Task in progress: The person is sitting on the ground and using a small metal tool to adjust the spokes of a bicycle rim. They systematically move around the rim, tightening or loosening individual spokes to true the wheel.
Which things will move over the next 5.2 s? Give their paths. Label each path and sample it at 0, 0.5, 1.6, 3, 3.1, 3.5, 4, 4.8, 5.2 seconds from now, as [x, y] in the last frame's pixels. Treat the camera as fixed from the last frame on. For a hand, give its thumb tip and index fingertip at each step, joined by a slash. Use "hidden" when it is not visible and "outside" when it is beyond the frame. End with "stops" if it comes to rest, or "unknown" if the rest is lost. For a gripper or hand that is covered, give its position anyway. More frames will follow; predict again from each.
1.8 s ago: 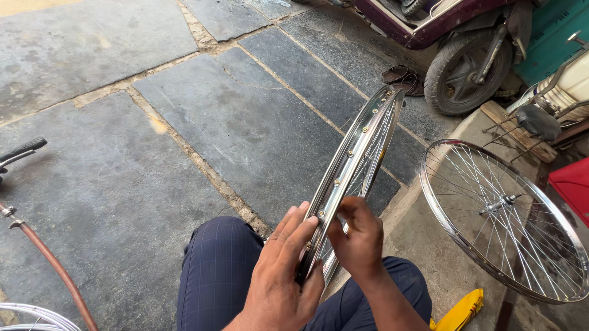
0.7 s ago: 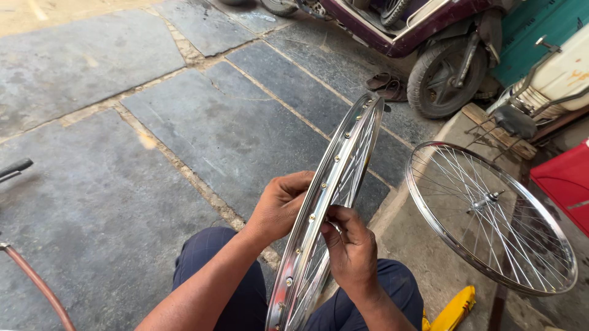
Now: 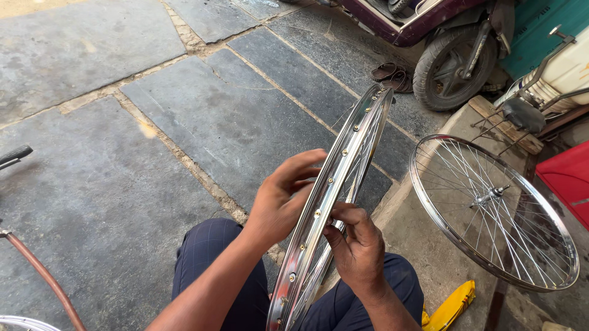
chrome spoked bicycle wheel: [331, 202] [338, 185] [347, 188] [358, 186] [358, 187] [356, 185] [346, 194] [348, 191] [346, 188]
left hand: [320, 185]/[324, 164] [305, 277]/[315, 223] [312, 280]/[320, 218] [342, 274]/[316, 202] [342, 274]/[317, 202] [341, 273]/[313, 202] [324, 289]/[326, 239] [319, 278]/[327, 210] [321, 275]/[323, 213]
right hand: [325, 228]/[331, 216] [319, 215]/[332, 196] [322, 224]/[326, 207] [349, 228]/[354, 213] [346, 224]/[354, 211] [356, 198]/[333, 196] [335, 230]/[337, 200] [347, 185]/[352, 174] [343, 178]/[338, 172]

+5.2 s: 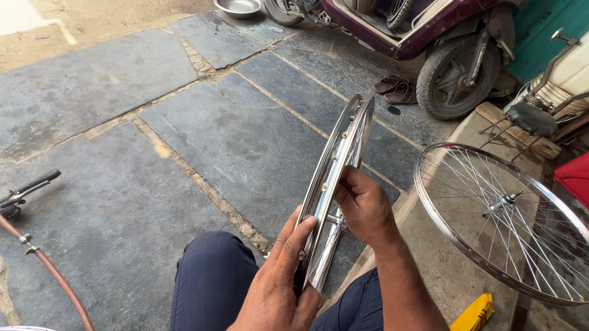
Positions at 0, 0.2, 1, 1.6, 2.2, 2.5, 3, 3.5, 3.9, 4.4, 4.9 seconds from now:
small metal spoke wrench: hidden [350, 226] hidden hidden [319, 243] hidden hidden hidden [327, 240] hidden hidden
left hand: [311, 281]/[310, 219] [309, 282]/[310, 219] [303, 284]/[307, 226] [305, 284]/[305, 231] [297, 292]/[300, 237] [293, 296]/[298, 240] [292, 300]/[301, 244] [291, 304]/[293, 254] [296, 283]/[297, 221] [295, 280]/[300, 229] [297, 283]/[303, 232]
right hand: [331, 186]/[329, 181] [341, 208]/[345, 201] [296, 229]/[298, 213] [308, 237]/[319, 215] [300, 237]/[318, 207] [302, 249]/[304, 227] [314, 245]/[306, 227] [309, 248]/[305, 235] [307, 232]/[325, 214] [304, 234]/[305, 222] [309, 233]/[305, 215]

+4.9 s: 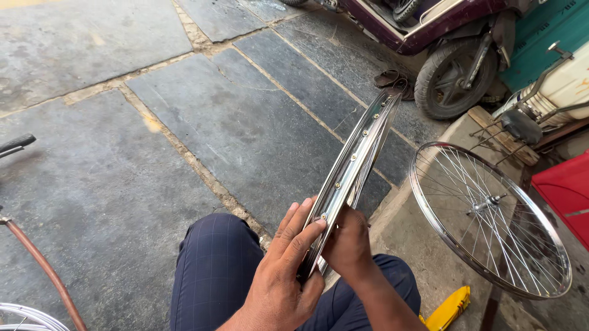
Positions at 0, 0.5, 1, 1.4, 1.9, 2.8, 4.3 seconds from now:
chrome spoked bicycle wheel: [349, 186] [354, 186] [357, 187] [358, 184] [359, 187] [349, 200] [348, 184]
left hand: [311, 272]/[322, 222] [319, 268]/[300, 201] [325, 270]/[304, 202] [324, 270]/[303, 201] [326, 270]/[304, 201] [329, 222]/[325, 179] [304, 269]/[316, 216]
right hand: [319, 221]/[317, 204] [322, 234]/[326, 211] [339, 235]/[342, 209] [338, 232]/[341, 207] [352, 217]/[347, 211] [350, 213]/[342, 203] [317, 226]/[323, 203]

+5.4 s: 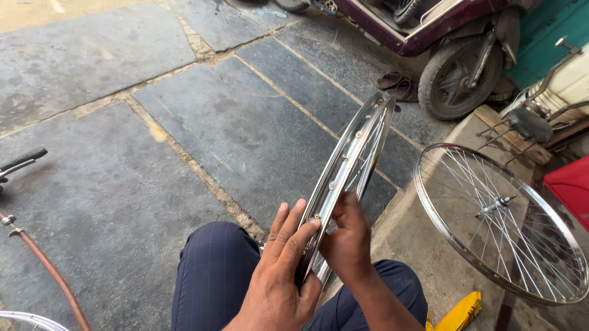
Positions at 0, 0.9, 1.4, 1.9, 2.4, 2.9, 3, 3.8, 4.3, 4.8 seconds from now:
right hand: [314, 220]/[324, 197] [318, 218]/[319, 201] [315, 221]/[317, 202] [313, 224]/[312, 209] [318, 223]/[313, 207] [317, 223]/[315, 208] [328, 228]/[320, 209] [320, 213]/[318, 199] [323, 221]/[333, 202] [318, 233]/[315, 209]

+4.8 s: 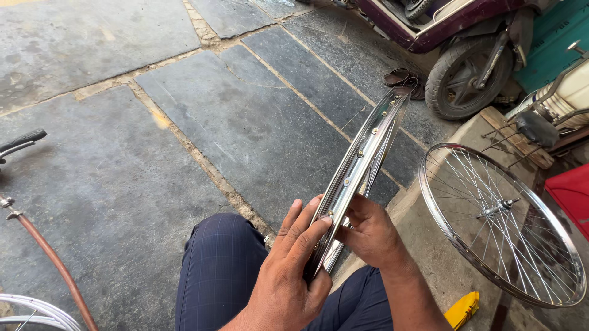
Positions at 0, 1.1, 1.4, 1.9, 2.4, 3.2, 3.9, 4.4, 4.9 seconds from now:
chrome spoked bicycle wheel: [357, 186] [359, 198] [354, 201] [352, 190] [359, 183] [364, 185] [357, 198] [365, 192] [360, 186]
left hand: [313, 271]/[327, 220] [308, 285]/[317, 236] [313, 268]/[320, 212] [318, 252]/[323, 208] [322, 258]/[330, 210] [326, 268]/[322, 204] [310, 293]/[323, 247] [326, 262]/[334, 203] [320, 262]/[331, 215]
right hand: [328, 226]/[326, 202] [335, 241]/[341, 231] [337, 211]/[329, 205] [317, 214]/[323, 198] [334, 222]/[348, 196] [334, 213]/[339, 198] [320, 249]/[332, 240] [335, 224]/[355, 204] [326, 216]/[346, 191]

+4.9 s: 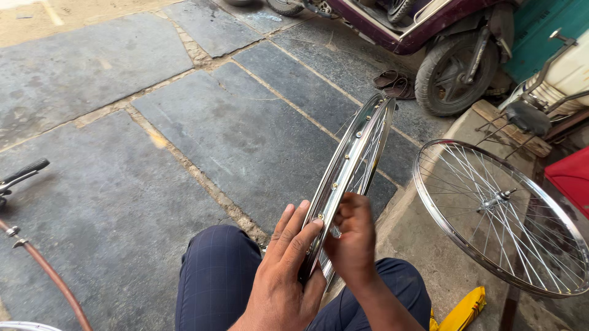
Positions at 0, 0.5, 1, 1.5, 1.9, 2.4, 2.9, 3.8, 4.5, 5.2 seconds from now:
left hand: [311, 270]/[318, 223] [310, 272]/[319, 224] [308, 275]/[318, 227] [307, 279]/[316, 232] [307, 278]/[315, 232] [298, 296]/[302, 253] [305, 285]/[315, 231] [306, 284]/[317, 231] [307, 285]/[315, 231] [303, 289]/[316, 233]
right hand: [317, 225]/[336, 198] [330, 208]/[313, 207] [305, 226]/[308, 207] [306, 226]/[305, 211] [325, 234]/[323, 217] [321, 246]/[324, 234] [314, 227]/[325, 212] [314, 225]/[317, 212] [324, 239]/[336, 220] [312, 236]/[313, 221]

